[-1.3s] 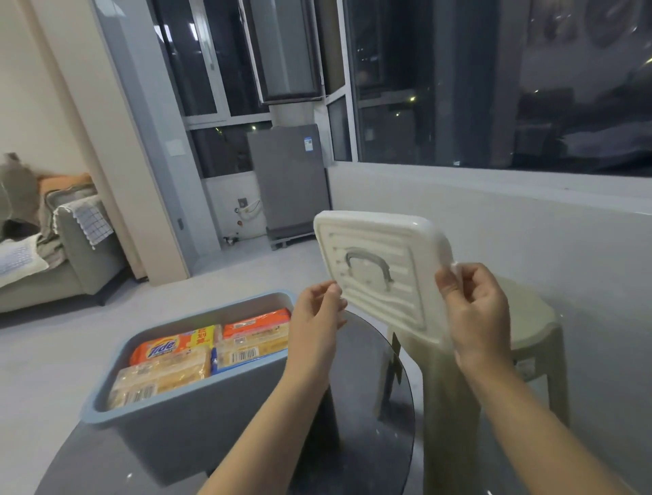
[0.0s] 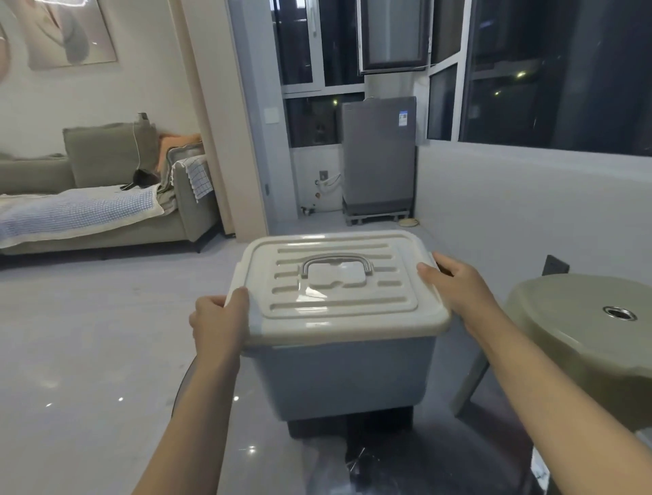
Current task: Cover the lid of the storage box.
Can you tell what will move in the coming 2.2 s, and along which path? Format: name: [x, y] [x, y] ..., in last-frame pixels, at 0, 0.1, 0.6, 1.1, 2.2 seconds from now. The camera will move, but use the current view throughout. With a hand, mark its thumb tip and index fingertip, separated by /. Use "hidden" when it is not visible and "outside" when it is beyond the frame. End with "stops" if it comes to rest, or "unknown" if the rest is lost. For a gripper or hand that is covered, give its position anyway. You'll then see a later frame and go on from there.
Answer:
white box lid with gray handle: [338, 284] [339, 290] [342, 302] [342, 303] [338, 295]
left hand: [237, 292]/[234, 305] [240, 296]/[233, 311] [250, 311]/[247, 316] [254, 308]/[237, 313] [252, 301]/[252, 299]
right hand: [418, 263]/[413, 267] [417, 271]/[413, 272] [415, 284]/[416, 275] [414, 284]/[425, 297] [414, 276]/[408, 279]

